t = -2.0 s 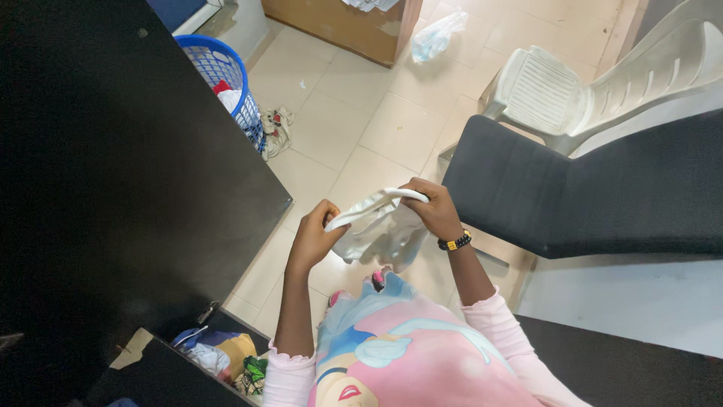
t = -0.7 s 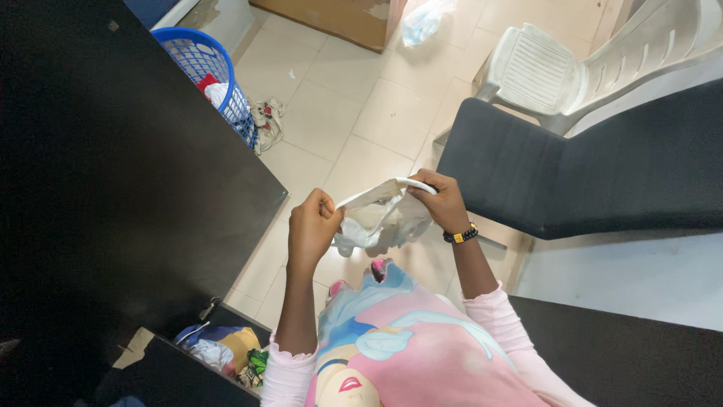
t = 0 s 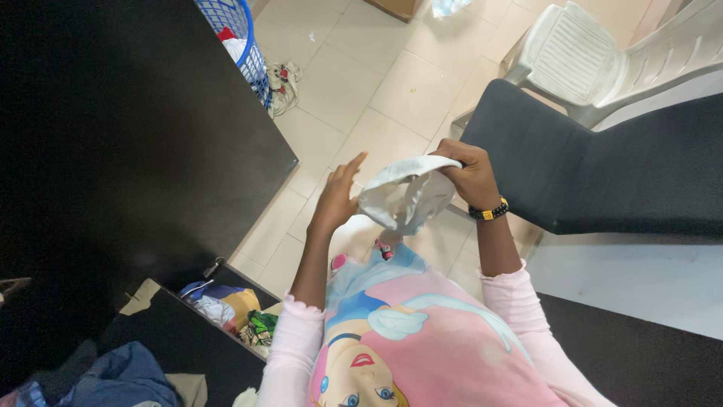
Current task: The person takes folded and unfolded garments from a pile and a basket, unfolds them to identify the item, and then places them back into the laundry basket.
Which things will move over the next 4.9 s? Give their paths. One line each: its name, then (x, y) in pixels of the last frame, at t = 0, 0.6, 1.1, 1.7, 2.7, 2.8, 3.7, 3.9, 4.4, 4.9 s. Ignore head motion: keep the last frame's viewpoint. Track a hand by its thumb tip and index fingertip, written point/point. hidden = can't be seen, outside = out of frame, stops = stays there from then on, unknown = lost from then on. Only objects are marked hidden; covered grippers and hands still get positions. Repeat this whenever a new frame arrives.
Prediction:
white garment: (407, 192) (408, 175) (396, 180) (382, 189) (392, 182) (394, 179) (377, 169) (378, 181) (380, 183) (388, 181)
left hand: (355, 199)/(359, 157) (374, 174)/(366, 168) (360, 162)/(370, 155) (354, 171)/(368, 180) (360, 169)/(352, 153) (370, 181)/(351, 150) (361, 162)/(369, 149) (360, 162)/(370, 161) (365, 163)/(369, 159) (370, 192)/(362, 164)
right hand: (435, 166)/(428, 161) (442, 156)/(452, 153) (428, 162)/(430, 149) (394, 171)/(417, 150) (403, 164)/(426, 164) (407, 158)/(430, 163) (374, 178)/(381, 162) (378, 172)/(381, 157) (382, 170)/(383, 163) (396, 166)/(394, 157)

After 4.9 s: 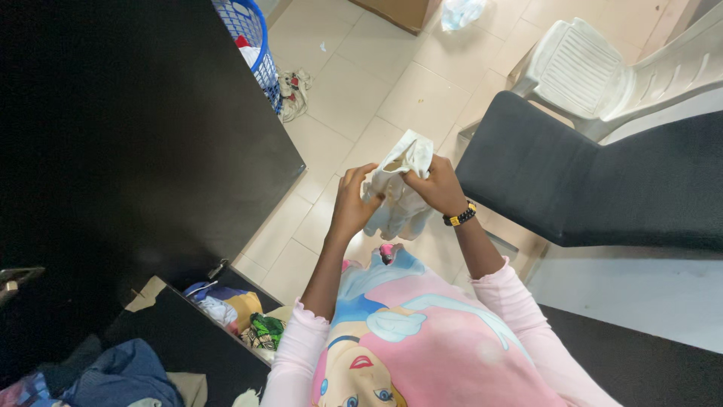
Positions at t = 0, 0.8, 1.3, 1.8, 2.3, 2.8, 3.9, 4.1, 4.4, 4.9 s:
white garment: (398, 187) (393, 182) (376, 191) (380, 187) (371, 185) (361, 192) (368, 186) (370, 192) (372, 196) (381, 191)
left hand: (379, 197)/(372, 169) (358, 176)/(360, 161) (341, 178)/(343, 169) (353, 180)/(350, 180) (350, 168)/(344, 177) (345, 184)/(338, 188) (355, 165)/(345, 169) (357, 175)/(344, 175) (367, 189)/(352, 187) (378, 171)/(367, 177)
right hand: (406, 172)/(404, 163) (406, 171)/(403, 162) (406, 160)/(410, 160) (405, 165)/(411, 166) (364, 195)/(383, 153) (373, 190)/(377, 157) (363, 205)/(376, 163) (381, 184)/(377, 162) (377, 179)/(382, 164) (383, 166)/(380, 167)

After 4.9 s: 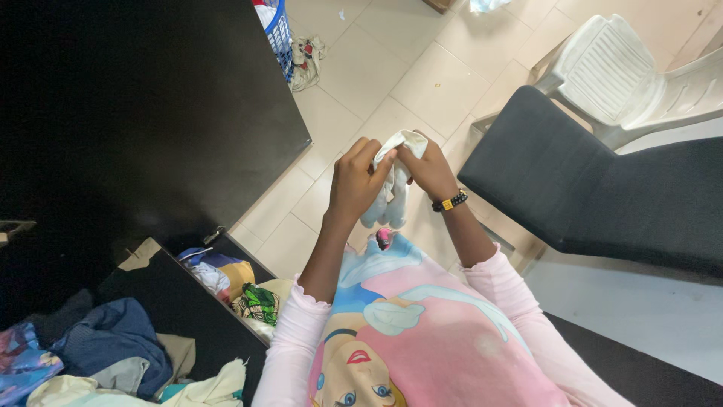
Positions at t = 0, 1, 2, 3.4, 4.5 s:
white garment: (394, 175) (386, 184) (380, 182) (421, 170) (457, 179)
left hand: (394, 154)/(382, 159) (374, 170)/(383, 154) (374, 169)/(382, 155) (367, 209)/(386, 195) (414, 208)/(410, 199)
right hand: (398, 150)/(394, 150) (406, 147)/(405, 160) (387, 182)/(384, 136) (457, 147)/(452, 142) (500, 140)/(495, 130)

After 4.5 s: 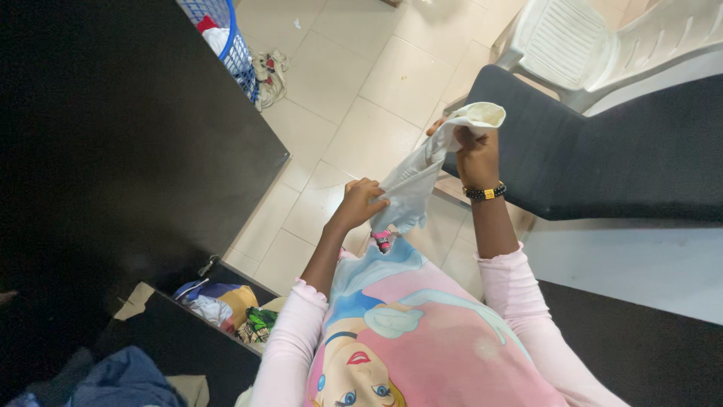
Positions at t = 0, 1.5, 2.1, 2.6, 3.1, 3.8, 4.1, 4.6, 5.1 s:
white garment: (424, 170) (383, 161) (390, 154) (389, 155) (389, 170) (391, 172) (394, 169) (393, 170) (390, 177)
left hand: (387, 204)/(383, 196) (336, 203)/(331, 197) (347, 225)/(347, 199) (342, 214)/(344, 186) (346, 212)/(343, 204) (330, 215)/(328, 207) (305, 200)/(307, 192) (287, 197)/(290, 194) (329, 199)/(330, 170)
right hand: (456, 127)/(451, 118) (398, 132)/(393, 124) (416, 113)/(409, 106) (416, 116)/(409, 112) (411, 143)/(406, 136) (422, 132)/(417, 129) (439, 135)/(432, 125) (455, 129)/(449, 125) (427, 154)/(418, 146)

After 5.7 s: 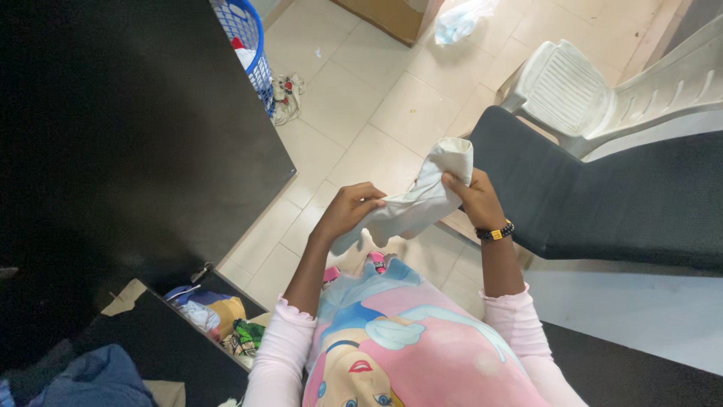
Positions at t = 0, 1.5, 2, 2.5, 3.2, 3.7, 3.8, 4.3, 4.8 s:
white garment: (418, 201) (374, 171) (357, 180) (352, 169) (344, 161) (348, 174) (351, 177) (353, 195) (358, 199)
left hand: (382, 202)/(387, 199) (372, 178)/(371, 174) (339, 173)/(335, 165) (342, 165)/(337, 152) (337, 161)/(335, 154) (336, 173)/(334, 168) (336, 177)/(336, 172) (334, 202)/(336, 194) (340, 202)/(345, 195)
right hand: (449, 178)/(443, 174) (383, 209)/(394, 169) (407, 174)/(409, 171) (359, 215)/(361, 198) (369, 203)/(372, 192) (401, 175)/(394, 164) (401, 185)/(394, 161) (401, 185)/(411, 174) (399, 183)/(398, 175)

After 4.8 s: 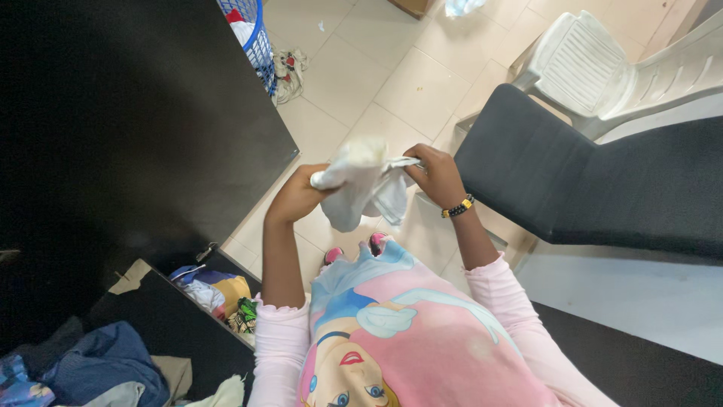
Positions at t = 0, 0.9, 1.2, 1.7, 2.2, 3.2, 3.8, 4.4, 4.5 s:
white garment: (361, 184) (368, 148) (371, 153) (391, 140) (393, 148) (371, 184) (383, 169) (393, 172) (389, 183)
left hand: (343, 187)/(348, 180) (365, 152)/(366, 144) (367, 162)/(370, 157) (377, 179)/(375, 163) (370, 182)/(371, 153) (357, 160)/(359, 138) (379, 183)/(370, 166) (365, 184)/(364, 163) (359, 182)/(368, 163)
right hand: (404, 168)/(404, 160) (370, 185)/(373, 152) (367, 180)/(383, 145) (381, 169)/(391, 143) (411, 175)/(407, 141) (386, 186)/(382, 157) (391, 182)/(389, 148) (392, 179)/(391, 163) (394, 180)/(390, 159)

